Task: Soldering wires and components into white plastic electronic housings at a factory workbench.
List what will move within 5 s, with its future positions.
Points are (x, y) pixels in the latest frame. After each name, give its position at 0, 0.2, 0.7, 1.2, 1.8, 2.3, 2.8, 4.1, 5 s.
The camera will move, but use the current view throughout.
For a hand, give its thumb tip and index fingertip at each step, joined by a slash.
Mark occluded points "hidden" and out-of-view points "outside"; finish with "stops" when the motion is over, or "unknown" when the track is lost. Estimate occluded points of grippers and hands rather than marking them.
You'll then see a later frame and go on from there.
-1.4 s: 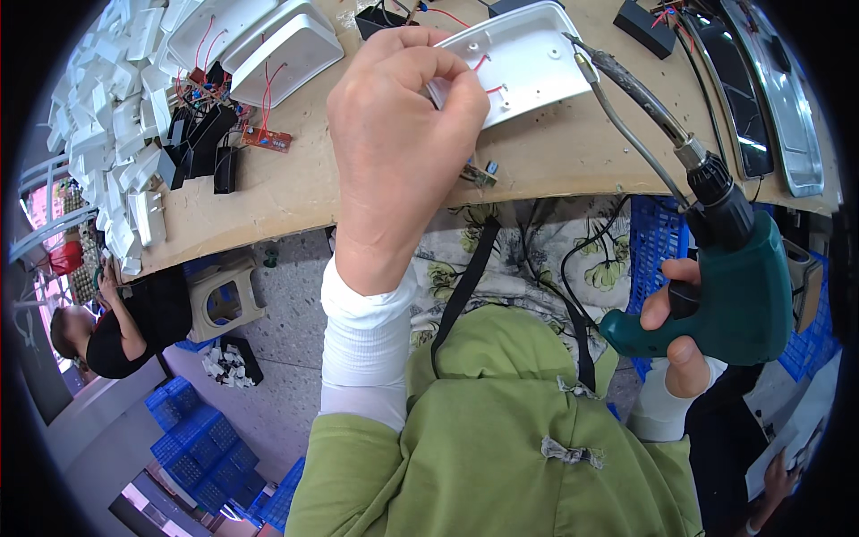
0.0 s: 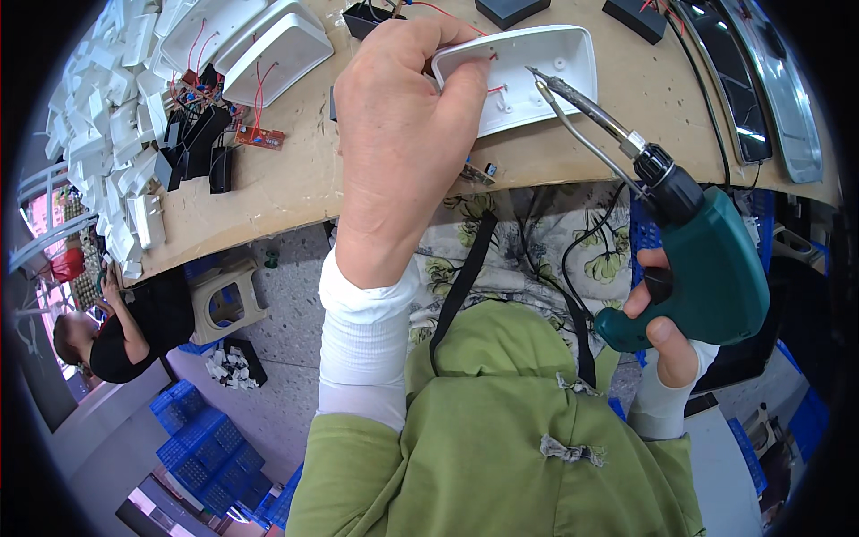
green soldering gun: (701, 255) (702, 258) (731, 272) (736, 268) (759, 262) (789, 279) (790, 231) (803, 294) (796, 262)
white plastic housing with red wires: (517, 78) (517, 76) (531, 93) (92, 105) outside stops
empty white plastic housing: hidden hidden hidden hidden hidden hidden outside (613, 74) (600, 78)
left hand: (488, 65)/(479, 44) (478, 63)/(470, 44) (487, 121)/(472, 65) (92, 126)/(94, 109) (199, 5)/outside (569, 32)/outside unknown
right hand: (652, 325)/(663, 246) (652, 330)/(666, 247) (680, 337)/(689, 253) (684, 329)/(703, 240) (709, 320)/(722, 236) (753, 318)/(766, 253) (764, 272)/(766, 212) (762, 340)/(782, 258) (756, 318)/(770, 230)

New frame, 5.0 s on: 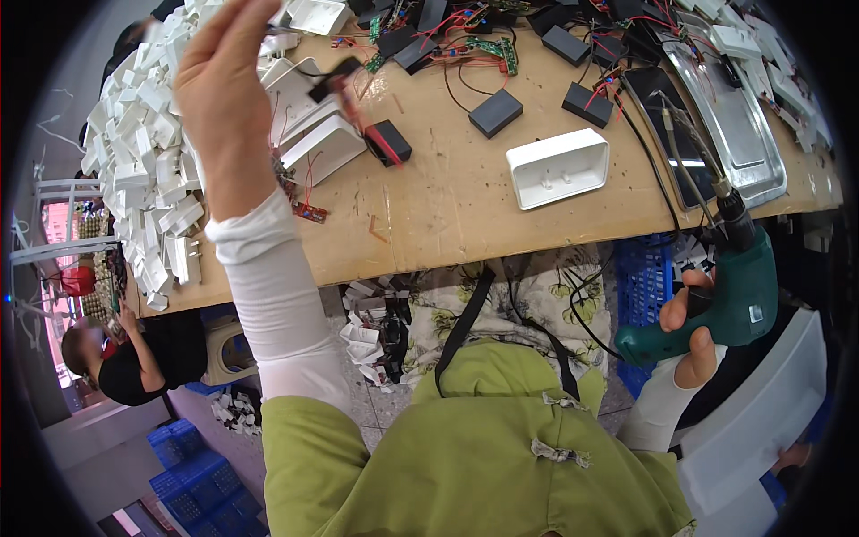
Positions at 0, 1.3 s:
green soldering gun: (738, 279) (663, 180)
black box module with wires and circuit board: (336, 78) (395, 212)
left hand: (243, 9)/outside (501, 226)/(507, 209)
right hand: (701, 333)/(714, 260) (650, 211)/(634, 153)

